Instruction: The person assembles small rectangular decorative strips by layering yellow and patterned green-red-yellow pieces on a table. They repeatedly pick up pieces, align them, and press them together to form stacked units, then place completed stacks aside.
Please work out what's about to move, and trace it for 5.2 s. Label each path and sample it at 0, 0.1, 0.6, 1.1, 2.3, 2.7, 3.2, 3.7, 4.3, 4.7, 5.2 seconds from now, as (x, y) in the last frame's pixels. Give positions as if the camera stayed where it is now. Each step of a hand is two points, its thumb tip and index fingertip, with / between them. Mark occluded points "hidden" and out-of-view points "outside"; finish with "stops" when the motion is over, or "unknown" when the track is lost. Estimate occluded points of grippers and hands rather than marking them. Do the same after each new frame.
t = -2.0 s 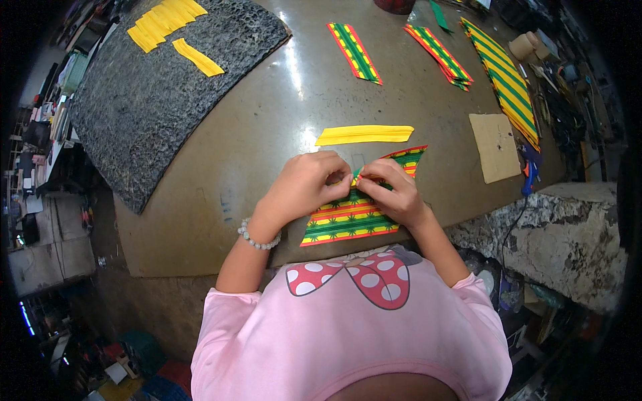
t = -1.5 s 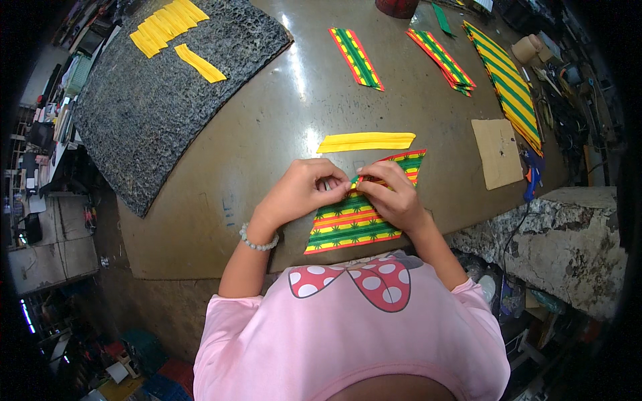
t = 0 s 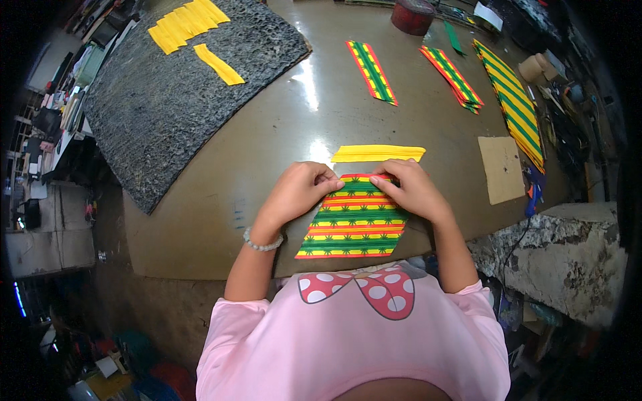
striped patterned panel: (357, 216) (353, 210) (355, 199) (356, 200) (355, 202) (357, 200) (361, 202) (366, 200) (367, 200) (385, 201) (385, 197)
yellow strip: (378, 152) (378, 152) (366, 152) (366, 153) (362, 154) (361, 154) (358, 155) (378, 153) stops
left hand: (340, 186)/(329, 183) (339, 179)/(328, 178) (332, 167)/(336, 157) (333, 168)/(336, 159) (335, 169)/(338, 161) (333, 170)/(339, 162) (342, 180)/(347, 164) (356, 187)/(360, 164) (356, 187)/(367, 161) (373, 183)/(379, 159) (380, 188)/(384, 162)
right hand: (373, 182)/(377, 177) (371, 175)/(374, 174) (366, 162)/(372, 165) (366, 166)/(374, 167) (366, 166)/(374, 166) (365, 166)/(374, 165) (366, 164)/(374, 164) (391, 163)/(403, 166) (393, 160)/(404, 165) (390, 162)/(400, 163) (403, 161)/(412, 166)

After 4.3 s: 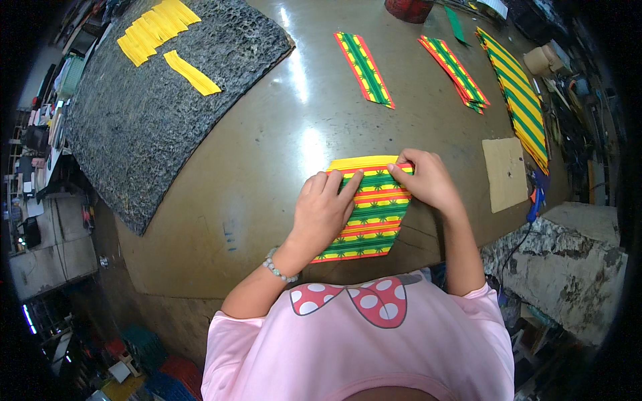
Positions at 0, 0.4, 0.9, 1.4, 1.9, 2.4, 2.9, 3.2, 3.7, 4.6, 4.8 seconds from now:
striped patterned panel: (362, 212) (382, 212) (384, 207) (384, 211) (381, 214) (380, 213) (379, 212) (374, 202) (350, 166) (342, 162) (342, 166)
yellow strip: (369, 161) (368, 159) (369, 163) (370, 161) (371, 158) (372, 156) (375, 155) (309, 159) (359, 203) (348, 204) (347, 204)
green-red-yellow patterned strip: (365, 69) (365, 69) (365, 69) (365, 69) (365, 69) (365, 69) (365, 69) (365, 69) (361, 64) (366, 64) (426, 16)
left hand: (350, 199)/(361, 172) (368, 194)/(374, 168) (375, 198)/(379, 171) (374, 196)/(388, 170) (373, 194)/(391, 168) (373, 192)/(390, 166) (374, 187)/(383, 165) (353, 215)/(349, 190) (363, 240)/(367, 216) (351, 236)/(355, 213) (350, 237)/(354, 215)
right hand: (389, 167)/(402, 170) (386, 169)/(397, 168) (400, 168)/(410, 172) (397, 168)/(409, 170) (412, 165)/(418, 168) (413, 164)/(419, 164) (409, 181)/(409, 163) (330, 155)/(313, 142) (345, 47)/(360, 42) (347, 45)/(346, 36) (439, 3)/outside

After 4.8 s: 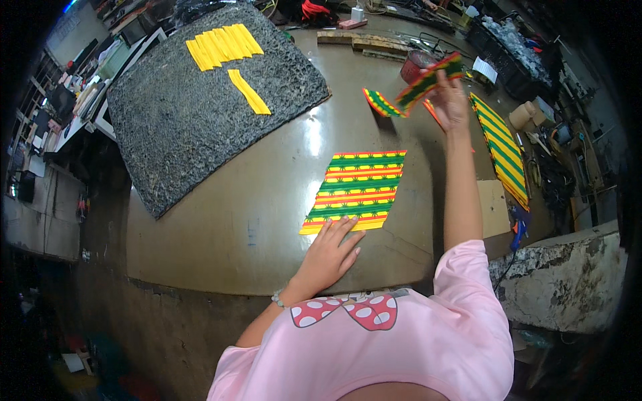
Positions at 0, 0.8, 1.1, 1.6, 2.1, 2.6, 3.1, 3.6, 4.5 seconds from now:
yellow strip: (356, 226) (313, 229) hidden hidden hidden hidden hidden hidden hidden
green-red-yellow patterned strip: (429, 81) (336, 246) (336, 245) (332, 241) (334, 241) (331, 240) (328, 241) (330, 243) (340, 242)
left hand: (356, 252)/(362, 233) (294, 235)/(292, 231) (298, 238)/(294, 235) (302, 242)/(298, 238) (303, 238)/(296, 236) (304, 242)/(306, 238) (306, 246)/(310, 233) (313, 257)/(318, 236) (329, 254)/(329, 233)
right hand: (439, 72)/(433, 65) (324, 238)/(329, 235) (318, 235)/(326, 234) (317, 237)/(329, 235) (317, 237)/(328, 235) (340, 226)/(353, 229) (338, 228)/(353, 230) (339, 233)/(352, 232) (356, 227)/(368, 227)

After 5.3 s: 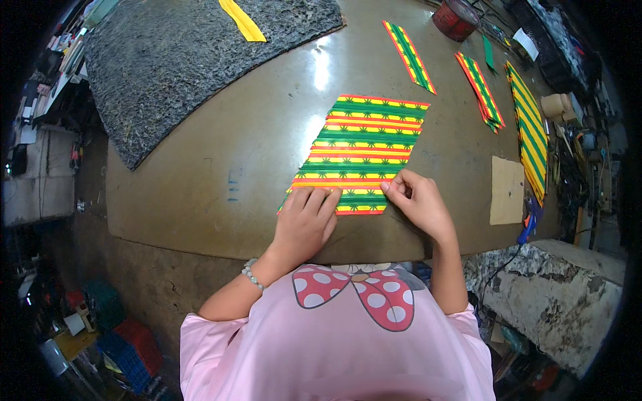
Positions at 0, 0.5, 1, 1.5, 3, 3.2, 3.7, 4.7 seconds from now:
striped patterned panel: (364, 143) (364, 143) (361, 150) (316, 173) (335, 164) (338, 169) (337, 174) (343, 174)
green-red-yellow patterned strip: (346, 202) (345, 201) (316, 200) hidden hidden hidden hidden hidden
left hand: (332, 213)/(338, 191) (330, 212)/(337, 189) (353, 215)/(366, 189) (370, 219)/(376, 192) (368, 212)/(383, 196) (293, 131)/(302, 115) outside outside
right hand: (381, 186)/(397, 194) (382, 185)/(395, 190) (405, 184)/(411, 181) (372, 171)/(354, 151) (353, 128)/(354, 115) (364, 126)/(361, 114) (366, 131)/(364, 119) (359, 136)/(356, 122)

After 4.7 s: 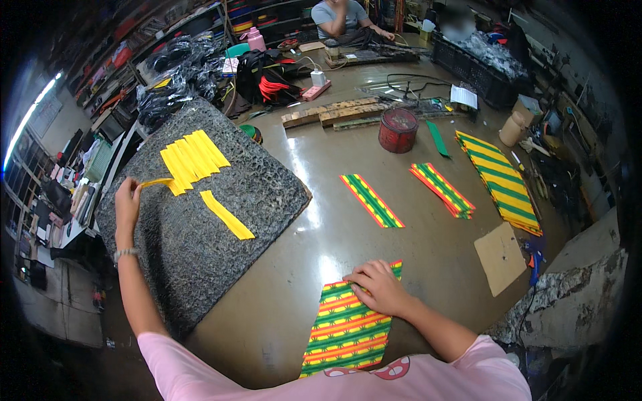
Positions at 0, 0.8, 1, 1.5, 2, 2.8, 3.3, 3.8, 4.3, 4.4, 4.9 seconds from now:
striped patterned panel: (349, 327) (349, 345) (350, 343) (352, 344) (341, 334) stops
yellow strip: (160, 182) (357, 276) (360, 274) (359, 292) (334, 295) (329, 291) (325, 292) (325, 291) (327, 289) (327, 289) (342, 285)
left hand: (139, 186)/(136, 185) (315, 266)/(312, 258) (322, 278)/(319, 272) (325, 284)/(322, 273) (317, 288)/(320, 280) (319, 294)/(326, 284) (318, 295)/(327, 284) (325, 291)/(325, 284) (325, 292)/(324, 288) (325, 292)/(324, 288) (327, 304)/(332, 291)
right hand: (354, 290)/(348, 280) (339, 312)/(339, 303) (341, 309)/(342, 300) (348, 304)/(352, 297) (341, 286)/(349, 282) (345, 287)/(354, 284) (338, 289)/(353, 286) (339, 289)/(354, 286) (345, 288)/(358, 285) (346, 288)/(358, 285) (359, 284)/(375, 280)

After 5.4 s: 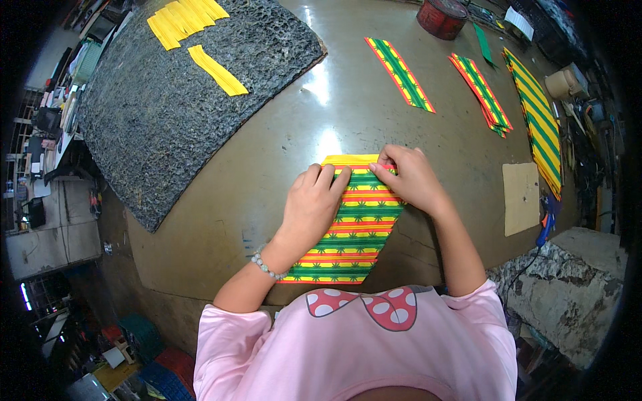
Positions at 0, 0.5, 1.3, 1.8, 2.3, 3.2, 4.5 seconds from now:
striped patterned panel: (341, 225) (350, 230) (356, 228) (358, 223) (333, 207) (329, 202) (345, 203)
yellow strip: (359, 159) (361, 157) (369, 155) (371, 153) (370, 150) (365, 147) (285, 155)
left hand: (335, 194)/(346, 170) (360, 193)/(363, 168) (369, 188)/(378, 164) (368, 186)/(379, 164) (395, 187)/(402, 165) (392, 183)/(402, 160) (315, 229)/(309, 200)
right hand: (373, 167)/(384, 167) (374, 167)/(389, 166) (392, 164)/(405, 164) (409, 160)/(417, 161) (410, 155)/(418, 155) (412, 149)/(415, 148) (312, 142)/(301, 128)

